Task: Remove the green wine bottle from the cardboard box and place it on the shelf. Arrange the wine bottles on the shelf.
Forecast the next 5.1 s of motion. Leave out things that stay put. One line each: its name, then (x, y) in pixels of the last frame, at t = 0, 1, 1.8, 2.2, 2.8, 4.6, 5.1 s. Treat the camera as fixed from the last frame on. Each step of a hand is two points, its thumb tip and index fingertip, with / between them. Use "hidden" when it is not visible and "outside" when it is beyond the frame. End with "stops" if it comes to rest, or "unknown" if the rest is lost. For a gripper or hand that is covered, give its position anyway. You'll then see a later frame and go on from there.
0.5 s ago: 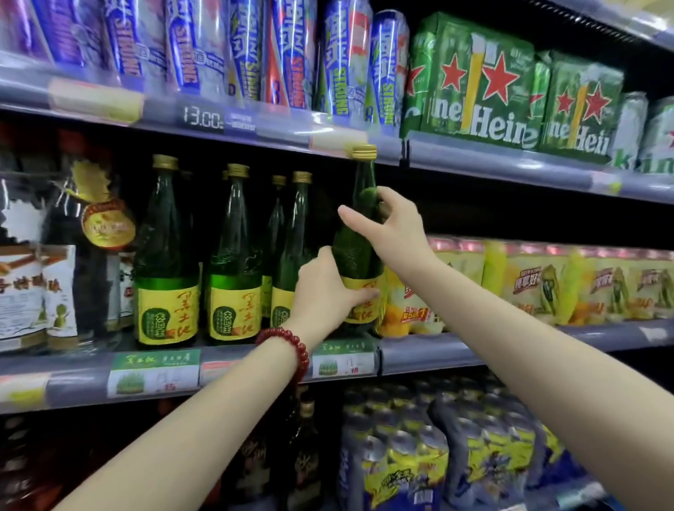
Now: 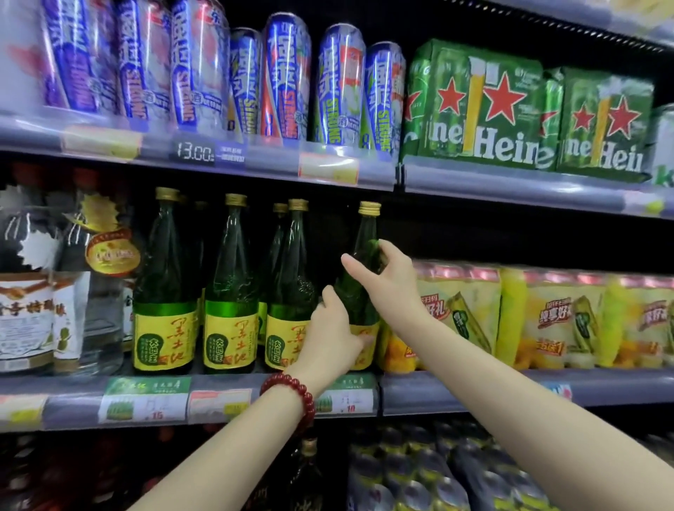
green bottle with yellow label: (292, 291) (295, 294) (304, 300) (304, 300) (304, 300) (304, 300) hidden
green bottle with yellow label: (232, 289) (232, 289) (232, 289) (238, 291) (242, 291) (220, 310) (220, 310)
green bottle with yellow label: (165, 288) (165, 288) (165, 288) (170, 289) (185, 290) (188, 299) (188, 299)
left hand: (372, 332)/(325, 279) (324, 244)/(298, 238) (207, 236)/(199, 214) (195, 238)/(170, 223) (200, 241)/(189, 225) outside outside
right hand: (344, 255)/(354, 253) (339, 236)/(340, 240) (287, 256)/(302, 219) (215, 225)/(238, 218) (215, 231)/(251, 225) outside (4, 482)/(66, 448)

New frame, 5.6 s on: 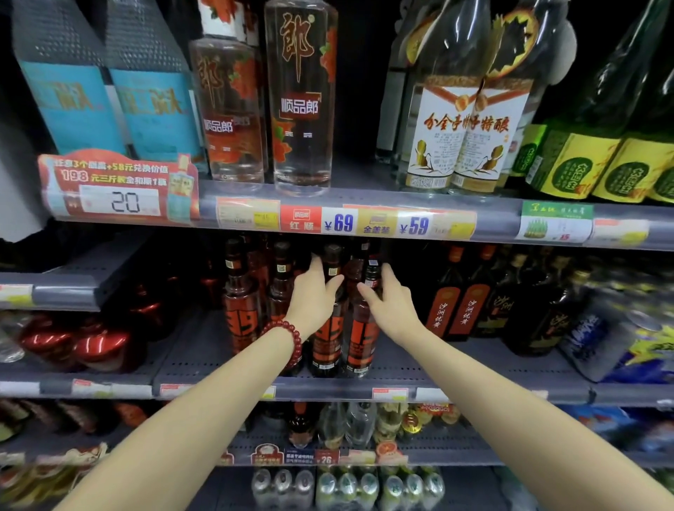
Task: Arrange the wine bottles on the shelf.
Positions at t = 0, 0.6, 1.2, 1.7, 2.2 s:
dark bottle with orange 39: (280, 308) (280, 308) (286, 321) (283, 315) (286, 316)
left hand: (338, 273)/(322, 256) (341, 282)/(329, 263) (309, 284)/(308, 280) (248, 268)/(225, 251) (255, 275)/(252, 267)
right hand: (361, 282)/(368, 270) (360, 291)/(369, 281) (369, 289)/(380, 266) (272, 276)/(298, 244) (272, 271)/(293, 259)

